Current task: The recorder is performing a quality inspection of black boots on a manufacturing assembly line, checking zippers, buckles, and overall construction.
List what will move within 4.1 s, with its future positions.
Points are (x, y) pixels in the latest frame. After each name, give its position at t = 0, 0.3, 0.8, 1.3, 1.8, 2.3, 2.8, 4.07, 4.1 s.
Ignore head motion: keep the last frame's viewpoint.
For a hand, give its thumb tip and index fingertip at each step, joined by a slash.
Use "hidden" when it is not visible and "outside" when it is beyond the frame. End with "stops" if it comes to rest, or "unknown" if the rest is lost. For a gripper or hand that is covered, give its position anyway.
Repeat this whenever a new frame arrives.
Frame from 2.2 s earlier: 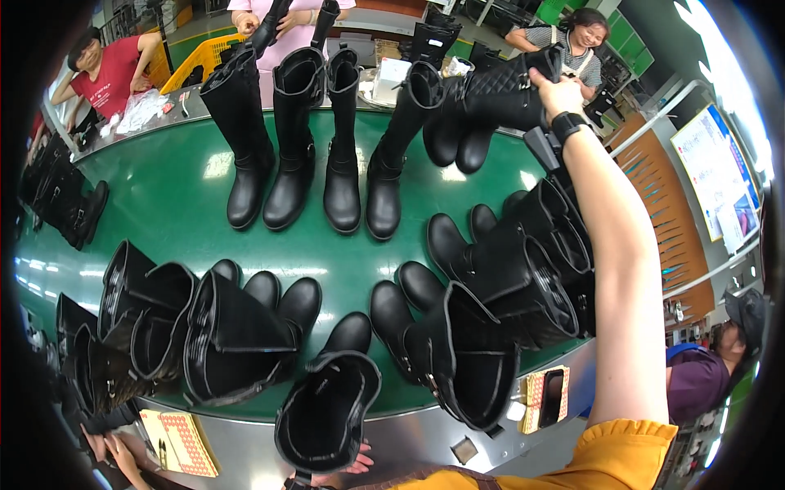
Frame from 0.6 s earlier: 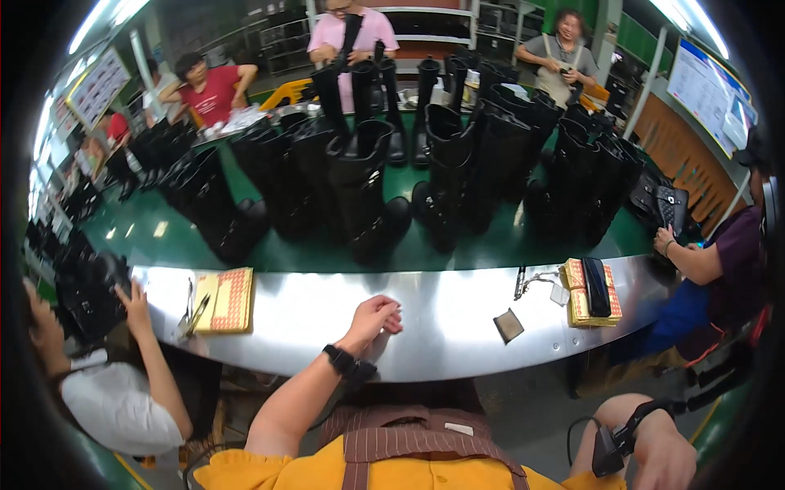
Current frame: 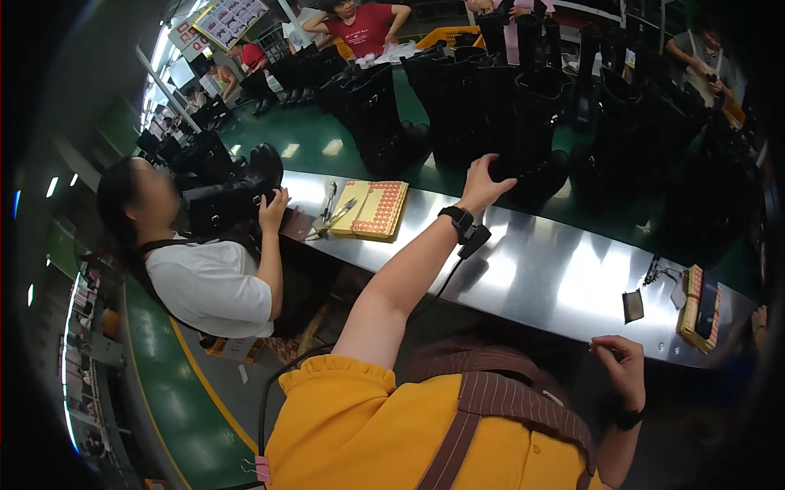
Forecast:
tall black quilted boot: (488, 122) (494, 105) (541, 146) (513, 204) (535, 187) (548, 195) (530, 199) (490, 208) (489, 208)
tall black quilted boot: (540, 137) (538, 125) (586, 134) (646, 247) (648, 246) (657, 237) stops
left hand: (511, 184)/(496, 159) (534, 179)/(516, 145) (563, 200)/(550, 182) (522, 261)/(520, 228) (533, 223)/(446, 159) (549, 230)/(546, 205) (545, 273)/(546, 234) (512, 271)/(507, 259) (511, 274)/(506, 261)
right hand: (598, 350)/(593, 344) (572, 330)/(567, 322) (574, 283)/(607, 233) (618, 292)/(626, 278) (593, 306)/(616, 288) (564, 257)/(568, 230) (533, 232)/(547, 207) (515, 282)/(519, 294) (515, 281)/(518, 294)

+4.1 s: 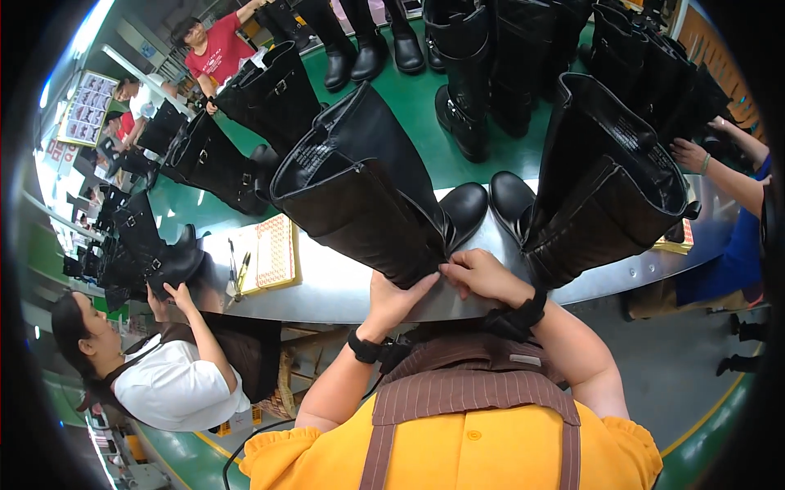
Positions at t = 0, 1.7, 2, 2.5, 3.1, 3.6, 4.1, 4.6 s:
tall black quilted boot: (378, 205) (406, 198) (393, 190) (403, 221) (392, 197) (371, 220) (344, 231) (336, 245)
left hand: (430, 270)/(420, 256) (438, 253)/(424, 234) (443, 253)/(414, 227) (372, 180)/(363, 152) (394, 217)/(359, 221) (351, 135)/(361, 107) (297, 129)/(303, 125) (284, 147)/(301, 137)
right hand: (440, 270)/(450, 281) (511, 288)/(514, 298) (534, 262)/(531, 244) (405, 170)/(391, 134) (485, 145)/(487, 161) (371, 255)/(361, 214) (674, 291)/(674, 290) (692, 248)/(693, 244)

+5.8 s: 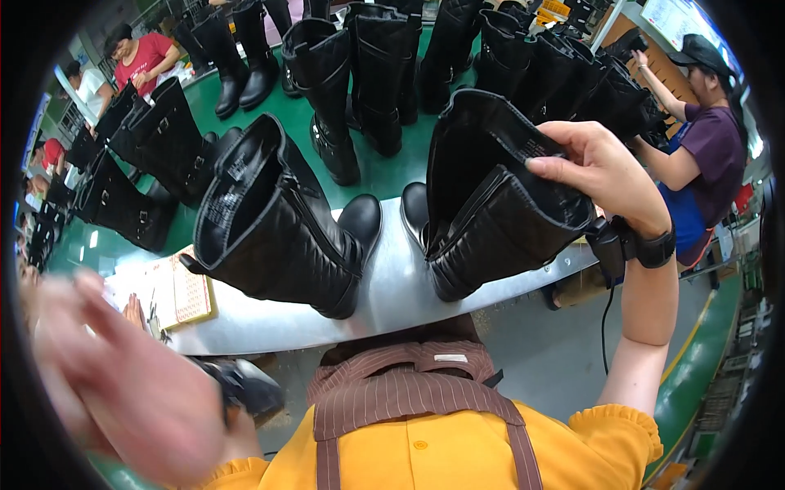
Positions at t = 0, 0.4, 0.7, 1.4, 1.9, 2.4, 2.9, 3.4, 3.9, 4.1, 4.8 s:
tall black quilted boot: (288, 233) (288, 233) (288, 233) (288, 233) (288, 233) (303, 213) (318, 224) (315, 222) (460, 250) (406, 145) (371, 140)
tall black quilted boot: (491, 208) (515, 203) (511, 193) (511, 184) (530, 194) (478, 187) (516, 211) (529, 215) (592, 267) (492, 139) (465, 132)
left hand: (117, 332)/(61, 243) (457, 305)/(504, 278) (438, 264)/(446, 245) (447, 272)/(439, 274) (490, 176)/(497, 216) (374, 290)/(351, 278) (367, 253)/(381, 237) (393, 267)/(392, 243) (376, 228)/(406, 219) (362, 227)/(398, 215) (340, 234)/(369, 218)
right hand: (529, 168)/(527, 161) (565, 150)/(555, 149) (592, 143)/(560, 131) (467, 277)/(489, 246) (469, 279)/(482, 254) (436, 284)/(444, 248) (474, 265)/(459, 262) (466, 269)/(464, 242) (489, 235)/(456, 217) (491, 216)/(452, 214) (514, 218)/(481, 208)

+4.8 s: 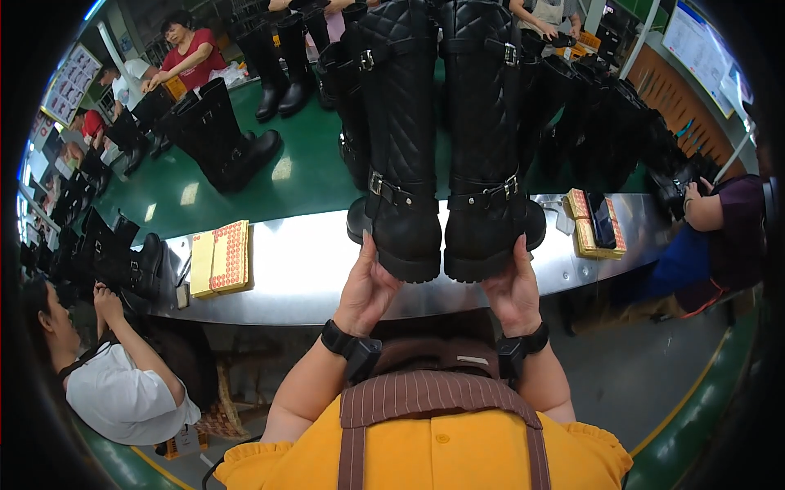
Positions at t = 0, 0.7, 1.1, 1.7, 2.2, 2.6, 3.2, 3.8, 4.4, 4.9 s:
tall black quilted boot: (400, 153) (423, 188) (483, 233) (510, 331) outside outside (446, 42) (439, 12) stops
tall black quilted boot: (485, 153) (491, 197) (564, 282) (537, 368) (600, 16) outside (463, 46) (469, 15) stops
tall black quilted boot: hidden hidden hidden hidden hidden (476, 36) (476, 36) (476, 36) (478, 41) outside
tall black quilted boot: hidden hidden hidden hidden hidden (517, 56) (517, 56) (517, 56) (501, 73) (556, 9)
left hand: (363, 235)/(391, 223) (374, 252)/(412, 245) (420, 280)/(444, 281) (443, 317)/(465, 325) (395, 234)/(416, 236) (405, 243)/(423, 250) (412, 245)/(430, 260) (417, 246)/(432, 260) (421, 238)/(437, 250) (423, 240)/(437, 252)
right hand: (522, 238)/(495, 225) (474, 293)/(501, 243) (590, 280)/(629, 162) (600, 340)/(599, 304) unknown

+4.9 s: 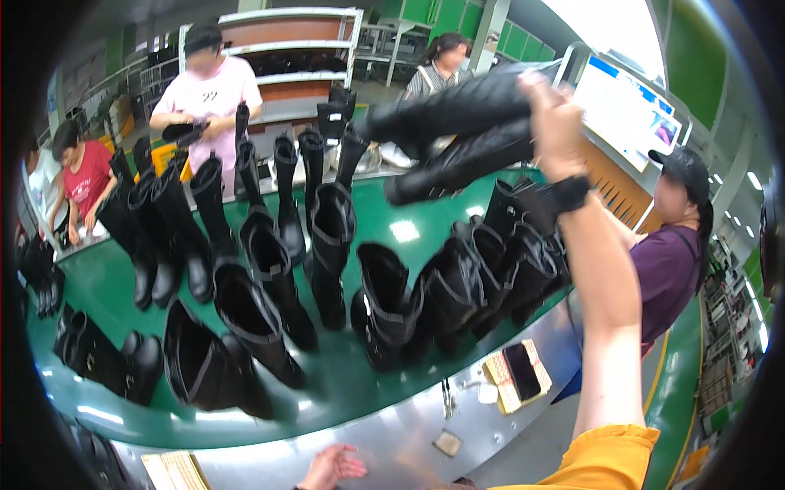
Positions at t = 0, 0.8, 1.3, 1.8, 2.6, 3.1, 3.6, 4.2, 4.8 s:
tall black quilted boot: (454, 110) outside (321, 444) (279, 455) (282, 460) (301, 474) (298, 464) (299, 463) (290, 452)
tall black quilted boot: (464, 162) outside (415, 436) (443, 455) (443, 455) (443, 455) (443, 455) (443, 455) (463, 422)
left hand: (341, 448)/(357, 452) outside (356, 489)/(341, 480) outside/(297, 480) outside/(312, 488) outside outside outside (407, 467)/(401, 459)
right hand: (522, 78)/(526, 85) outside (411, 482)/(432, 449) outside/(384, 486) outside outside outside outside (430, 468)/(440, 451)

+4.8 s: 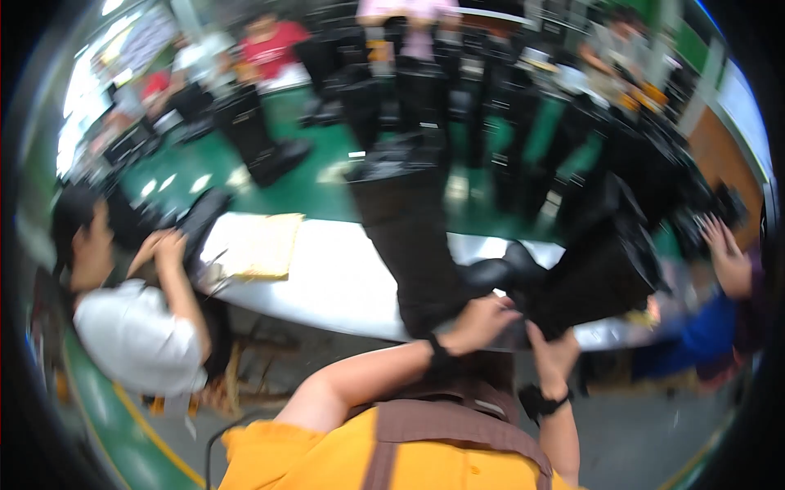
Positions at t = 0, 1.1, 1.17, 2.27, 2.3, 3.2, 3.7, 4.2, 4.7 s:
tall black quilted boot: (411, 245) (411, 211) (391, 217) (368, 203) (368, 203) (369, 253) (392, 256) (412, 297) (484, 268)
tall black quilted boot: (589, 269) (563, 267) (560, 266) (571, 252) (573, 252) (543, 276) (548, 280) (554, 313) (576, 222)
left hand: (513, 313)/(510, 304) (402, 287)/(366, 258) (396, 292)/(359, 270) (522, 238)/(527, 270) (531, 236)/(538, 268) (414, 280)/(417, 263) (425, 291)/(437, 277) (439, 306)/(454, 277) (424, 258)/(459, 264)
right hand: (532, 327)/(549, 314) (513, 318)/(524, 303) (510, 322)/(522, 306) (500, 319)/(512, 296) (499, 319)/(511, 295) (499, 311)/(494, 294) (517, 312)/(495, 296) (492, 326)/(493, 304) (529, 300)/(507, 287)

